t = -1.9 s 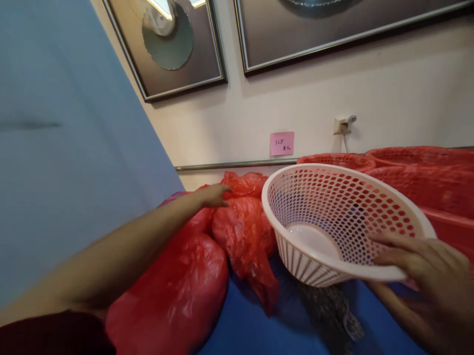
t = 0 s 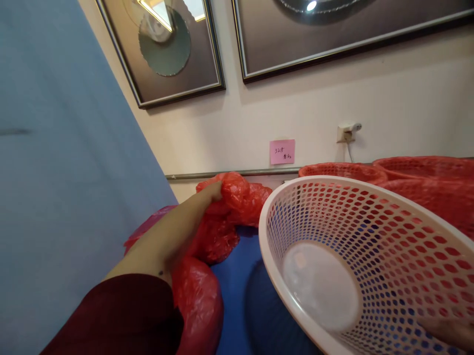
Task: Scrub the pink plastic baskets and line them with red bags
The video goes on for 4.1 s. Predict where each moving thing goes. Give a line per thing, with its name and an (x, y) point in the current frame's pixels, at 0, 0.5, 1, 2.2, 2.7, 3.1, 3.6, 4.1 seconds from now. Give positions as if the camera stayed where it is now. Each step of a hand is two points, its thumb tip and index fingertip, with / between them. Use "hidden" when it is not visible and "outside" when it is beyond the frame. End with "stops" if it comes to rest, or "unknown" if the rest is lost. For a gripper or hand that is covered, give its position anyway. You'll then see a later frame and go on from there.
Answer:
pale pink perforated basket: hidden (349, 296) outside (306, 250) (307, 257) (310, 254) (311, 253) hidden
dark gray scrubbing cloth: outside outside outside outside (342, 260) (349, 308) (381, 289) (359, 282)
crumpled red plastic bag: (236, 197) (225, 187) stops
left hand: (239, 188)/(237, 185) (285, 205)/(283, 197) (380, 252)/(373, 253) (312, 323)/(311, 308) (332, 276)/(319, 249) (343, 328)/(341, 292) (319, 323)/(325, 293) unknown

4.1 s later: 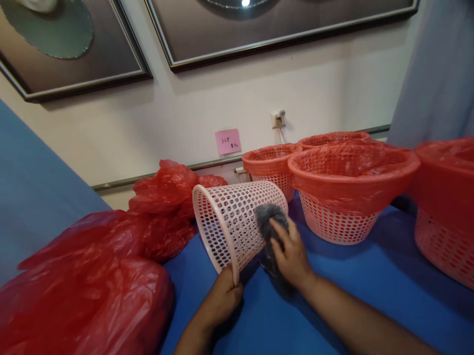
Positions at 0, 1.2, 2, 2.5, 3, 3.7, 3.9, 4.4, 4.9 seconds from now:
dark gray scrubbing cloth: (273, 235) (253, 240) (238, 266) (269, 224) (288, 232) (255, 235) (251, 248) (288, 235) (258, 229)
right hand: (275, 241)/(270, 222) (268, 260)/(251, 247) (250, 292)/(231, 283) (273, 244)/(271, 219) (284, 229)/(284, 208) (268, 259)/(256, 237) (260, 283)/(241, 266) (288, 228)/(290, 209) (270, 254)/(257, 235)

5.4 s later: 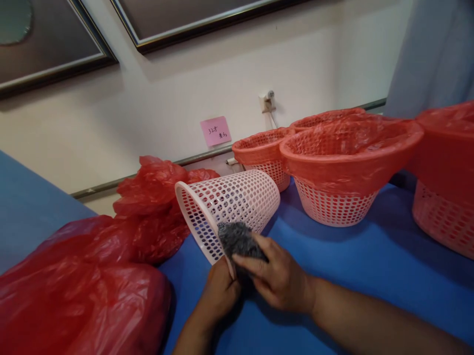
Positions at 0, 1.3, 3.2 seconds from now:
left hand: (244, 278)/(255, 263) (249, 271)/(257, 251) (245, 269)/(245, 254)
right hand: (257, 273)/(234, 258) (259, 268)/(239, 254) (257, 280)/(233, 269)

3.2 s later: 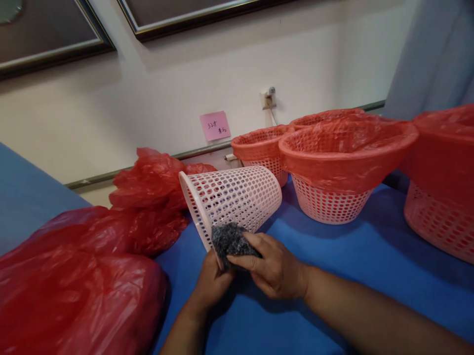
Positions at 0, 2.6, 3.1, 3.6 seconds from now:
dark gray scrubbing cloth: (232, 244) (277, 219) (246, 218) (234, 236)
left hand: (240, 262)/(240, 248) (234, 267)/(250, 238) (228, 253)/(228, 239) (240, 261)/(245, 246)
right hand: (251, 272)/(228, 261) (274, 218)/(270, 197) (263, 239)/(250, 219) (253, 261)/(231, 248)

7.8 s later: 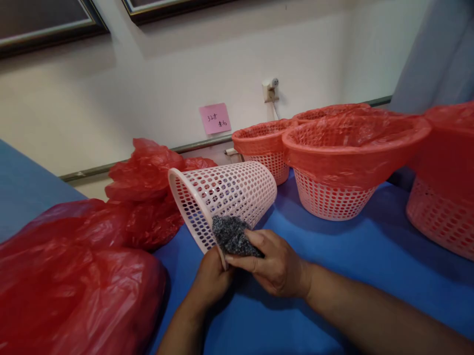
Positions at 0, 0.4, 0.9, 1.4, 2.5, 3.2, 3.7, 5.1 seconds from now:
pale pink perforated basket: (225, 204) (223, 205) (224, 202) hidden (234, 196) (230, 197) hidden hidden
dark gray scrubbing cloth: (234, 237) (279, 212) (252, 210) (227, 242) (241, 223) (258, 203) (234, 235) (239, 227)
right hand: (255, 259)/(231, 252) (277, 214)/(272, 194) (267, 232)/(254, 215) (249, 262)/(226, 251) (265, 240)/(249, 223) (269, 228)/(259, 207) (253, 264)/(228, 252) (262, 250)/(239, 235)

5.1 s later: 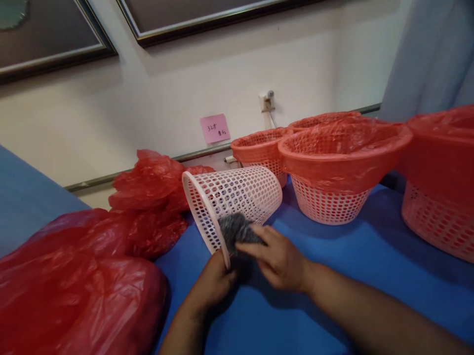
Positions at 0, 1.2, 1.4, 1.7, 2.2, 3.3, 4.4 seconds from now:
dark gray scrubbing cloth: (238, 233) (286, 223) (272, 217) (234, 242) (269, 208) (229, 246) (230, 238)
right hand: (261, 255)/(239, 241) (282, 212)/(279, 193) (274, 223)/(265, 202) (260, 267)/(235, 257) (275, 224)/(264, 204) (253, 270)/(230, 262) (254, 258)/(230, 250)

